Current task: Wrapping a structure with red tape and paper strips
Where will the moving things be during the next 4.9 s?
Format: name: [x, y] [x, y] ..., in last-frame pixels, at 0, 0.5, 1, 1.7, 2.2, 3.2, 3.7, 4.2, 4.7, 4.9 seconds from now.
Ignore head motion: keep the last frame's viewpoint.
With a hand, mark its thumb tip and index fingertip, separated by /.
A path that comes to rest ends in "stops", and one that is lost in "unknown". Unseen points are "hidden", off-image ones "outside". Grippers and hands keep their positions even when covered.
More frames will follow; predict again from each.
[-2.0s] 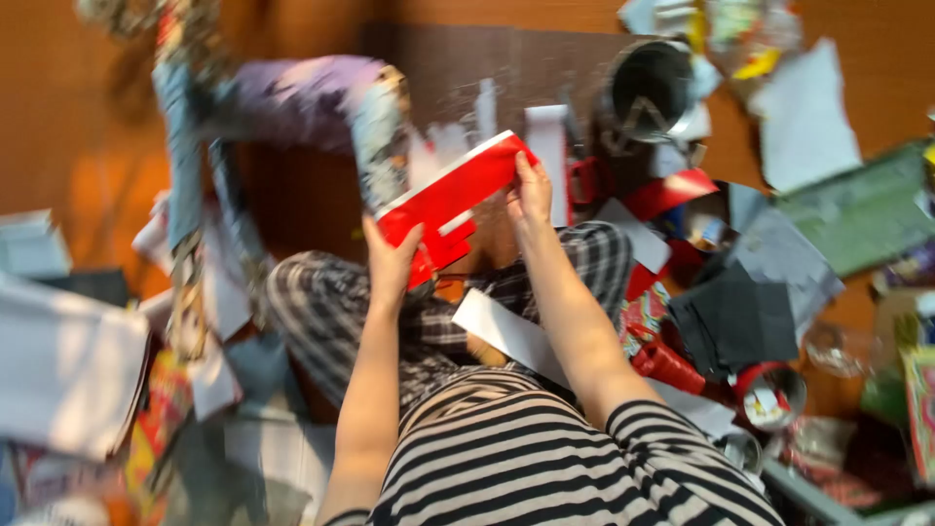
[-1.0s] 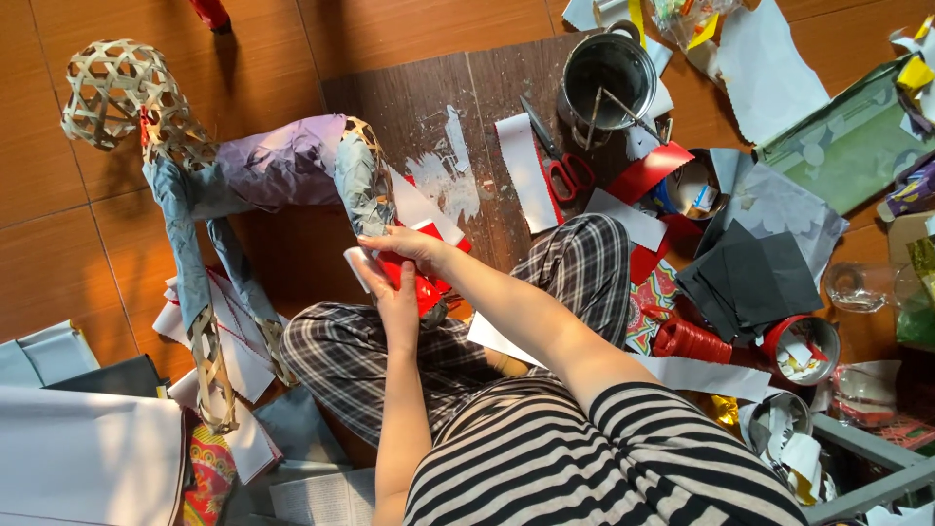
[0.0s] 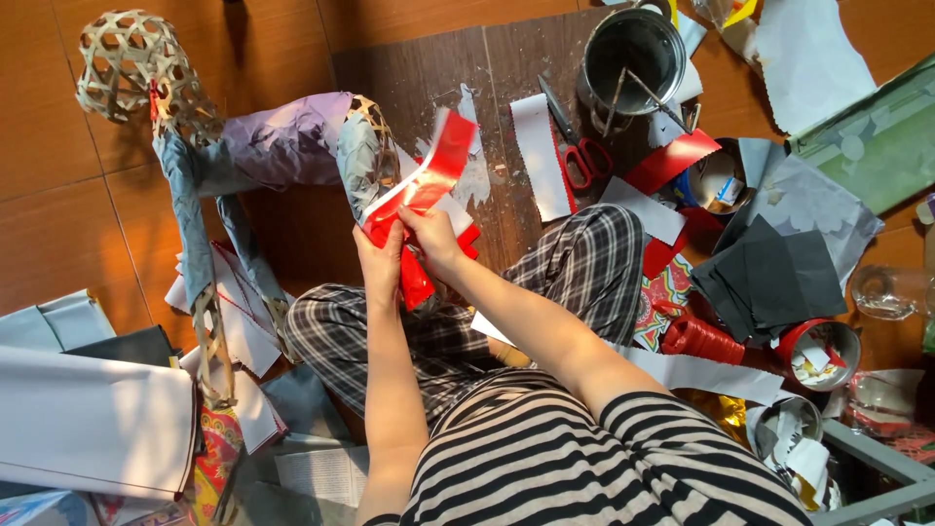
paper-covered bamboo horse frame: [275, 146] [260, 149] [258, 147] [254, 156] [263, 157] [284, 165] [285, 162] [294, 151] [273, 151] [283, 154]
red paper strip with white back: [431, 178] [424, 180] [384, 224] [371, 179] [368, 197] [376, 176] [370, 178] [380, 191] [369, 186] [363, 183]
thin glue stick: [617, 98] [617, 98] [617, 98] [617, 98] [617, 98] [646, 97] [666, 99] [617, 117] [446, 178] [410, 205]
left hand: [407, 217]/[373, 210] [406, 220]/[367, 214] [417, 235]/[374, 216] [381, 226]/[355, 193] [404, 227]/[342, 213] [388, 180]/[380, 156] [381, 177]/[376, 156] [367, 172]/[369, 150] [350, 184]/[349, 161] [376, 193]/[350, 165]
right hand: [402, 203]/[405, 218] [502, 105]/[500, 117] [341, 180]/[361, 191] [415, 170]/[384, 172] [384, 171]/[381, 176] [633, 123]/[642, 107] [660, 123]/[659, 125] [609, 153]/[599, 148] [482, 209]/[473, 191] [459, 219]/[450, 207]

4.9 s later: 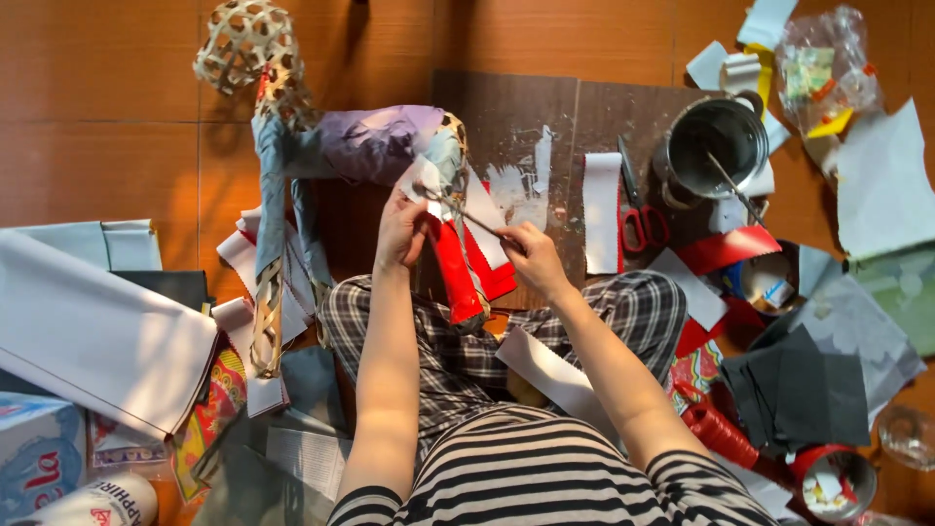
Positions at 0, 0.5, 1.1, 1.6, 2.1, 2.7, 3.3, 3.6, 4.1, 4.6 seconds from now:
red paper strip with white back: [422, 187] [419, 183] [423, 178] [446, 178] [442, 178] [441, 181] [440, 183] [436, 184] [431, 191] [426, 198]
thin glue stick: [465, 215] [470, 225] [644, 170] [754, 189] stops
left hand: [432, 199]/[415, 168] [429, 210]/[408, 167] [428, 191]/[419, 163] [430, 169]/[450, 166] [426, 171]/[447, 167] [427, 171]/[448, 168] [400, 184]/[381, 165] [436, 195]/[418, 187] [452, 204]/[410, 187] [451, 205]/[417, 192]
right hand: [500, 243]/[494, 229] [507, 255]/[497, 242] [632, 190]/[637, 181] [523, 202]/[512, 200] [444, 195]/[445, 198] [430, 198]/[440, 201] [448, 193]/[447, 202] [445, 192]/[444, 201] [461, 178]/[456, 185] [446, 183]/[438, 186]

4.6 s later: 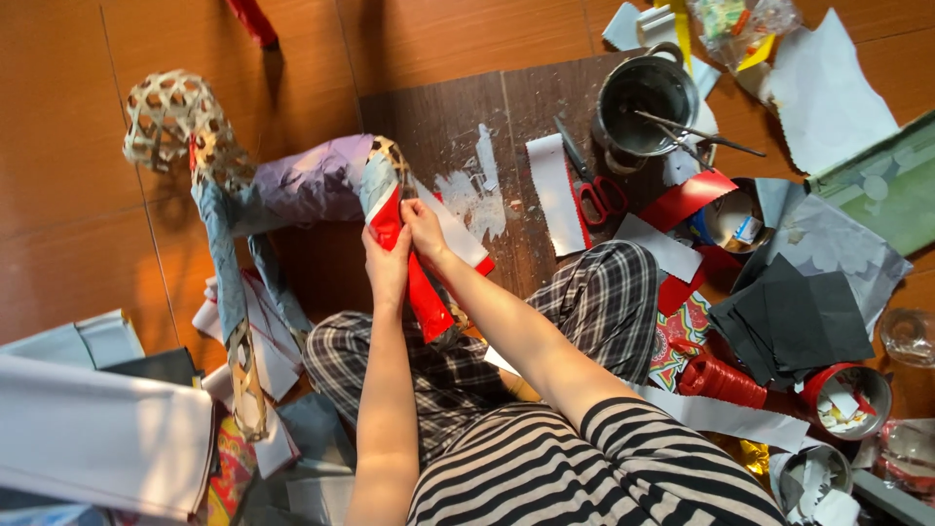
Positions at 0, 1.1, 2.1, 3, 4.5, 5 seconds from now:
paper-covered bamboo horse frame: [302, 184] [304, 175] [309, 174] [311, 87] [334, 64] [381, 108]
red paper strip with white back: [386, 219] [396, 247] [391, 215] [409, 84] [418, 78] [470, 141]
left hand: [408, 221]/[374, 216] [431, 255]/[391, 237] [224, 486]/[245, 437] [240, 256]/[207, 248] [270, 284]/[237, 276] [353, 341]/[319, 329]
right hand: [403, 199]/[397, 204] [366, 208]/[379, 139] [422, 250]/[409, 275] [447, 132]/[439, 151] [452, 157]/[450, 139] [527, 240]/[534, 213]

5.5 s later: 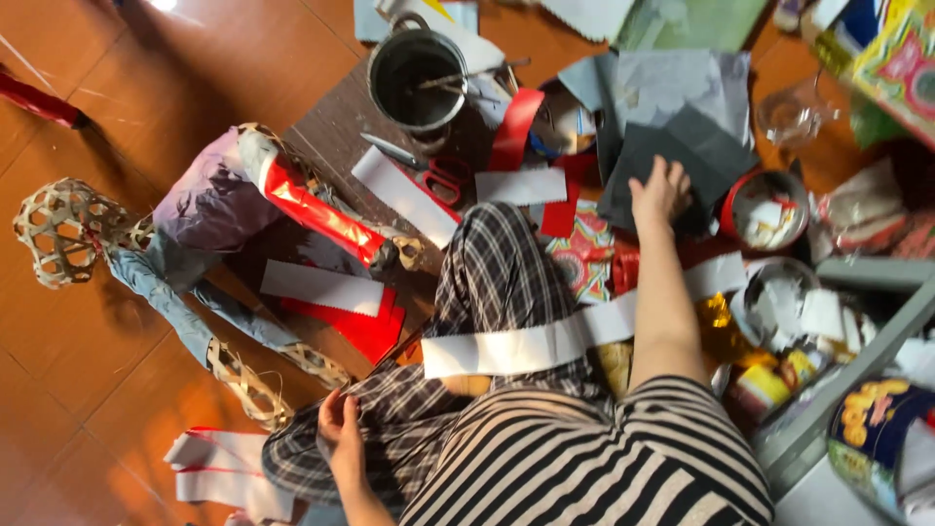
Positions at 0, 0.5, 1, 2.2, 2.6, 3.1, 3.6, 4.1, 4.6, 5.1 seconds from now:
paper-covered bamboo horse frame: [205, 205] [205, 205] [205, 205] [205, 205] [246, 236] [244, 235] [249, 227] [234, 232] [241, 221] [255, 219]
black paper sheet: [687, 164] [671, 171] [299, 405] outside outside outside outside outside outside outside
left hand: [349, 400]/[340, 390] [351, 391]/[345, 383] [369, 366]/[395, 359] [310, 375]/[304, 372] [299, 369]/[299, 370] [281, 362]/[283, 369] [289, 335]/[265, 350] [282, 344]/[259, 355] [282, 344]/[285, 348] [278, 347]/[290, 348]
right hand: [633, 181]/[655, 158] [674, 152]/[681, 161] [411, 417]/[399, 391] [288, 372]/[288, 367] [279, 371]/[266, 355] [279, 362]/[266, 344] [278, 364]/[264, 346] [377, 355]/[357, 338] [304, 354]/[316, 344] [308, 348]/[303, 333]

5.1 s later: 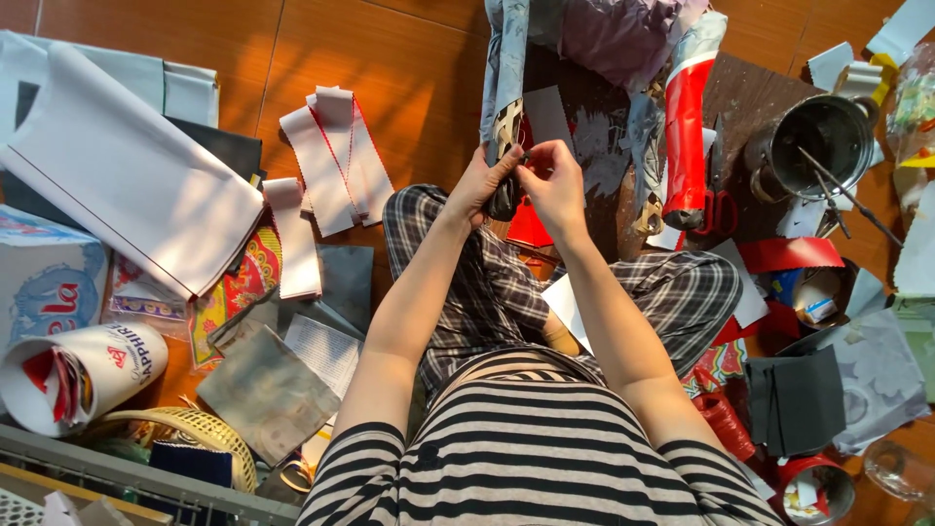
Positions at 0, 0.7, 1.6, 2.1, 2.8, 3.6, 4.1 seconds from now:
paper-covered bamboo horse frame: [606, 35] [583, 15] [602, 22] [639, 4] [639, 14] [646, 29] [625, 40]
red paper strip with white back: [567, 310] [580, 312] [818, 192] [799, 218] [849, 216] [616, 201] [594, 203]
black paper sheet: [507, 190] [481, 184] [486, 198] [461, 216] [473, 199] [505, 201] [502, 215]
left hand: [520, 141]/[505, 148] [491, 141]/[494, 159] [500, 155]/[502, 175] [474, 165]/[491, 166] [491, 154]/[504, 164] [441, 165]/[483, 178] [472, 169]/[469, 180]
right hand: [518, 167]/[529, 154] [583, 313]/[606, 300] [843, 202]/[851, 195] [845, 140]/[860, 127] [834, 187]/[838, 154] [515, 186]/[500, 150] [536, 209]/[509, 248]

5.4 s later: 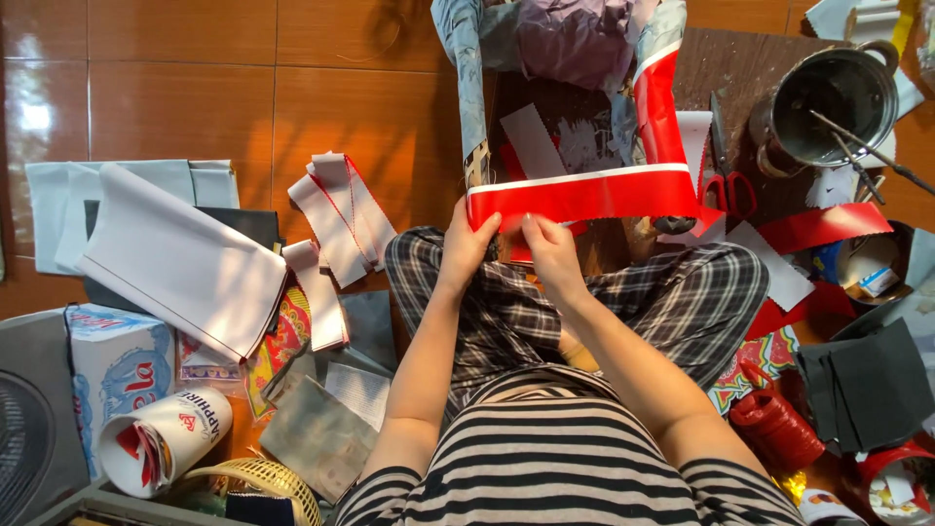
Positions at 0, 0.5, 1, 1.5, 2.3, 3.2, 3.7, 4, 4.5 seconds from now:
red paper strip with white back: [584, 196] [571, 149] [415, 104] [534, 161] [444, 151] [466, 130] [534, 154] [490, 172] [471, 172]
black paper sheet: hidden [502, 254] [472, 251] stops
left hand: [505, 212]/[473, 192] [490, 205]/[477, 188] [445, 104]/[421, 92] [506, 197]/[479, 183] [493, 203]/[450, 166] [469, 188]/[437, 143] [492, 186]/[459, 167] [507, 215]/[472, 165] [470, 152]/[402, 103]
right hand: [527, 219]/[513, 229] [473, 193]/[481, 199] [454, 218]/[490, 159] [506, 195]/[513, 215] [463, 186]/[473, 185] [497, 169]/[495, 175] [560, 180]/[544, 199] [462, 139]/[460, 159] [478, 135]/[469, 165]

